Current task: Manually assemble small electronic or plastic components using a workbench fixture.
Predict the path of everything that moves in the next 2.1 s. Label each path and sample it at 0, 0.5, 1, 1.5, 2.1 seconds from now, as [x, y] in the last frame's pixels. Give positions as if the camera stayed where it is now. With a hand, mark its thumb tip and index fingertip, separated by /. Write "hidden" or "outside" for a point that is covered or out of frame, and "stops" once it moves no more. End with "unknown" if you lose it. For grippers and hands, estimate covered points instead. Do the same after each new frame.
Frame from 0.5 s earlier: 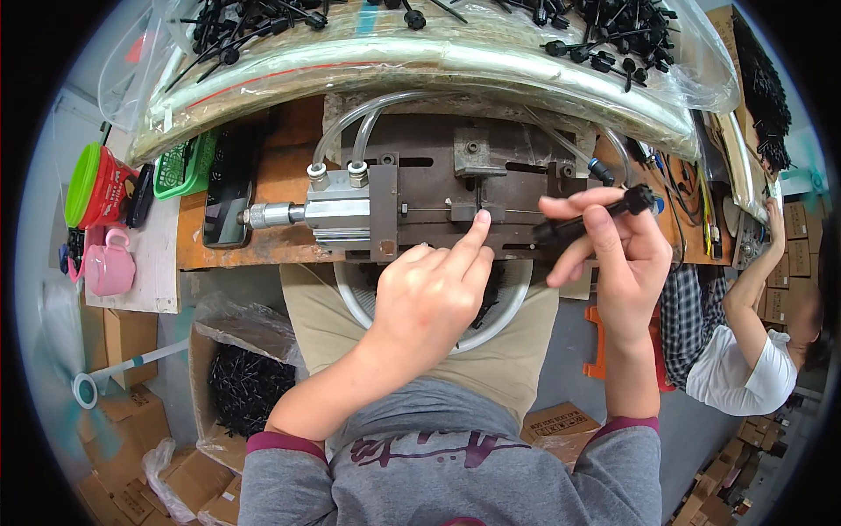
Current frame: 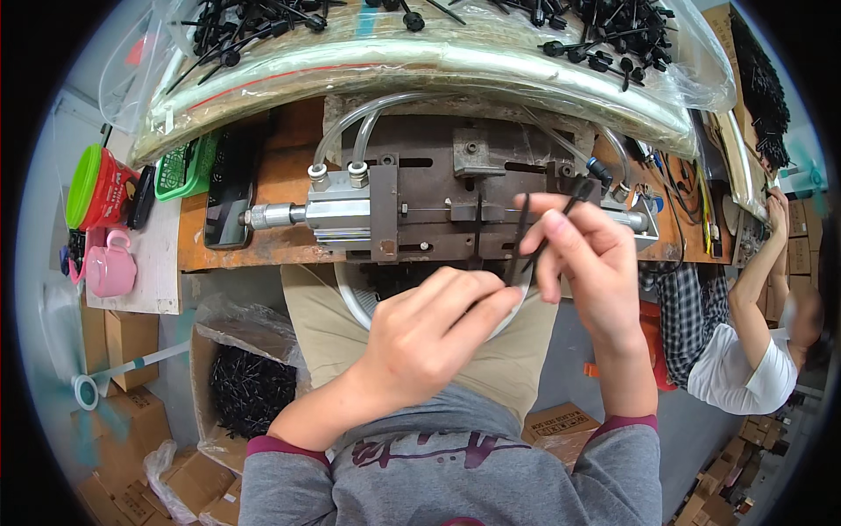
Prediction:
black plastic stem part: [519, 237] [479, 198] hidden hidden hidden
black plastic stem part: [560, 221] [598, 226] [481, 219] [477, 198] hidden
black plastic stem part: hidden hidden hidden [457, 15] [477, 199]
handful of black plastic stem parts: [594, 57] [594, 57] [594, 57] [594, 57] [575, 41]
left hand: [487, 320]/[506, 290] [474, 282]/[477, 258] [427, 19]/outside [461, 28]/[441, 10] [470, 291]/[477, 265]
right hand: [543, 221]/[519, 213] [596, 236]/[581, 186] [492, 287]/[495, 273] [481, 278]/[488, 254] [605, 53]/[573, 28]

